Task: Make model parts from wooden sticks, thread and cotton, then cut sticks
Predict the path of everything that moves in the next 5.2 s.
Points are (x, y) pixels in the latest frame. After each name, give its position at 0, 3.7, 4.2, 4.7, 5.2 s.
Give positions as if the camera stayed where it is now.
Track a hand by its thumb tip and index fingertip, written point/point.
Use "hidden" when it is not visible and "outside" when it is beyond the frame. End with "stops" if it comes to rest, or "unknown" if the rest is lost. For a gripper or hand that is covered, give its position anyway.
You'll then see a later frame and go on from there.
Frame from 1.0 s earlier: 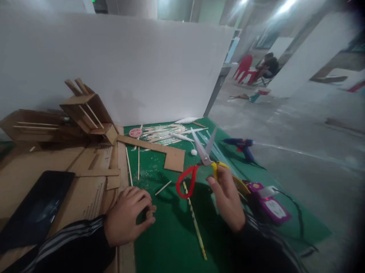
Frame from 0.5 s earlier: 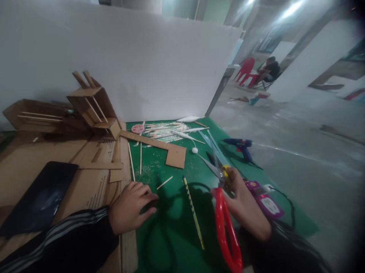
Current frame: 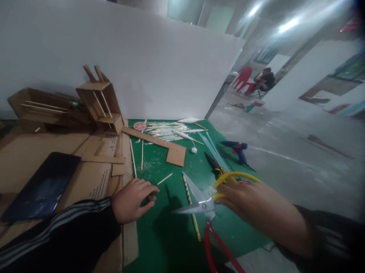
scissors with red and yellow handles: hidden (154, 192) (162, 192) stops

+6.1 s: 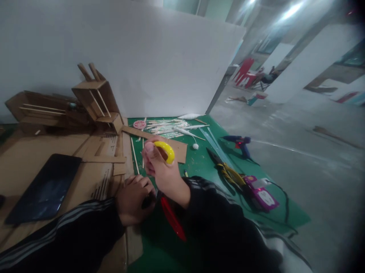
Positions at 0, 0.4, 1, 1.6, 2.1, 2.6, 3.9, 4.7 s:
scissors with red and yellow handles: (161, 190) (160, 187) (170, 187) (172, 186) (173, 185) (203, 189) (198, 191) (199, 191)
left hand: (152, 200)/(153, 198) (147, 205)/(153, 197) (151, 199)/(154, 197) (151, 198)/(155, 196) (151, 198)/(155, 196) (170, 211)/(174, 203) (173, 207)/(174, 205) (172, 206)/(174, 205)
right hand: (146, 145)/(146, 152) (138, 141)/(141, 148) (167, 146)/(165, 156) (170, 144)/(168, 154) (172, 141)/(170, 152) (208, 140)/(206, 153) (199, 148)/(195, 160) (198, 147)/(195, 159)

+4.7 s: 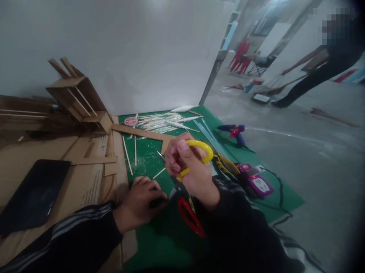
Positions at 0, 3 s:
scissors with red and yellow handles: (180, 187) (190, 213)
right hand: (179, 140)/(177, 153) (193, 176)/(183, 185)

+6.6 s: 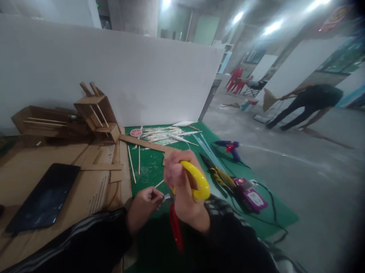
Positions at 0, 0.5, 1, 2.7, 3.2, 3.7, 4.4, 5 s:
scissors with red and yellow handles: hidden hidden (176, 195) hidden (198, 188) (194, 188) (192, 188) (195, 197)
left hand: (167, 197)/(162, 198) (166, 198)/(162, 199) (165, 198)/(162, 199) (168, 196)/(166, 196) (167, 193)/(166, 189) (169, 197)/(167, 190) (170, 196)/(164, 196) (166, 191)/(160, 196)

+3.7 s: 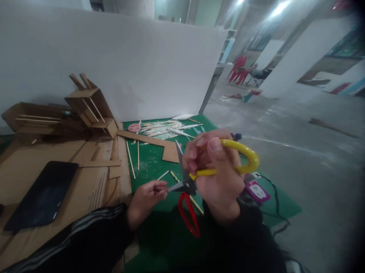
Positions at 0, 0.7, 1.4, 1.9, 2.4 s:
scissors with red and yellow handles: (190, 184) (188, 184) (190, 194) (184, 181) (181, 186)
left hand: (168, 192)/(167, 185) (169, 191)/(163, 190) (165, 186)/(159, 191) (167, 192)/(161, 193) (165, 187)/(159, 189)
right hand: (210, 137)/(206, 148) (204, 140)/(199, 150) (172, 193)/(165, 202) (170, 182)/(164, 184) (195, 154)/(188, 158)

